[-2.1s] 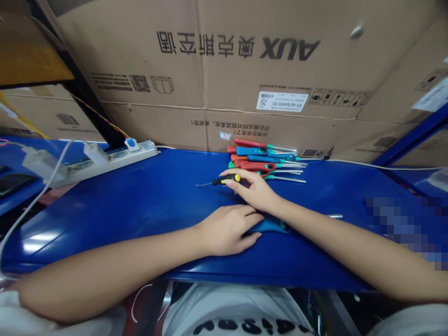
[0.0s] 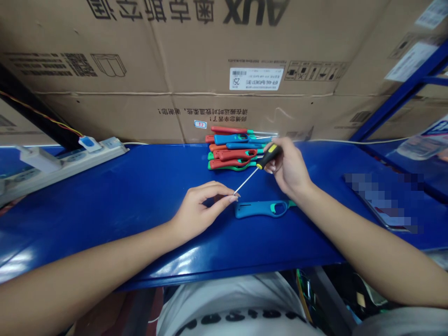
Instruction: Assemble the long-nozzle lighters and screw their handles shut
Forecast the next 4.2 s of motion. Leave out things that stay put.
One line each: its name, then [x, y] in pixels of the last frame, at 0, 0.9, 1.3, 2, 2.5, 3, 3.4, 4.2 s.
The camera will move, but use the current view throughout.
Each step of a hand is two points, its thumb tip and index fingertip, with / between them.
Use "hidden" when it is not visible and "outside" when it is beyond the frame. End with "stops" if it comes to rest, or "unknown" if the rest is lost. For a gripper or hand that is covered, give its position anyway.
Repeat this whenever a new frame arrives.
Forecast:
black and yellow screwdriver: [261, 164] [264, 166] [264, 167] [258, 177] [253, 176] [249, 177] [246, 184] [251, 179]
left hand: [236, 197]/[238, 200] [238, 202]/[239, 204] [239, 202]/[239, 205] [242, 214]/[242, 217] [242, 222]/[248, 201] [240, 219]/[246, 208] [241, 219]/[245, 212] [243, 219]/[246, 214]
right hand: [273, 132]/[269, 151] [275, 131]/[274, 151] [277, 128]/[273, 150] [257, 176]/[253, 135] [247, 181]/[246, 144] [243, 185]/[238, 146] [241, 196]/[229, 159] [238, 184]/[233, 152]

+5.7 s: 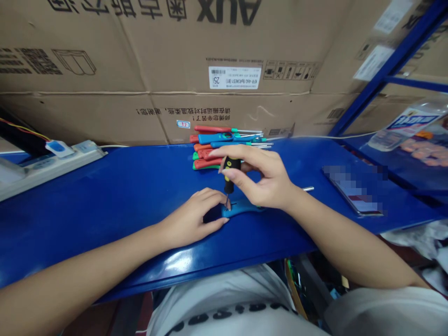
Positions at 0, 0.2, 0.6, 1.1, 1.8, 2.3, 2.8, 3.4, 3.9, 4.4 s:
right hand: [227, 173]/[213, 157] [237, 165]/[210, 147] [235, 168]/[211, 153] [225, 174]/[216, 161] [225, 181]/[215, 165] [226, 177]/[219, 165] [229, 170]/[211, 150] [221, 184]/[218, 167] [228, 173]/[210, 150] [229, 169]/[216, 160]

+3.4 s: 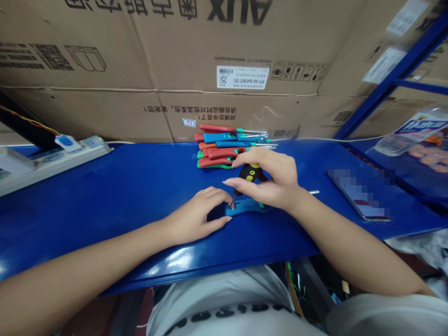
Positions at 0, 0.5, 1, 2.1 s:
right hand: [228, 183]/[225, 165] [235, 171]/[218, 148] [235, 168]/[223, 159] [242, 166]/[219, 146]

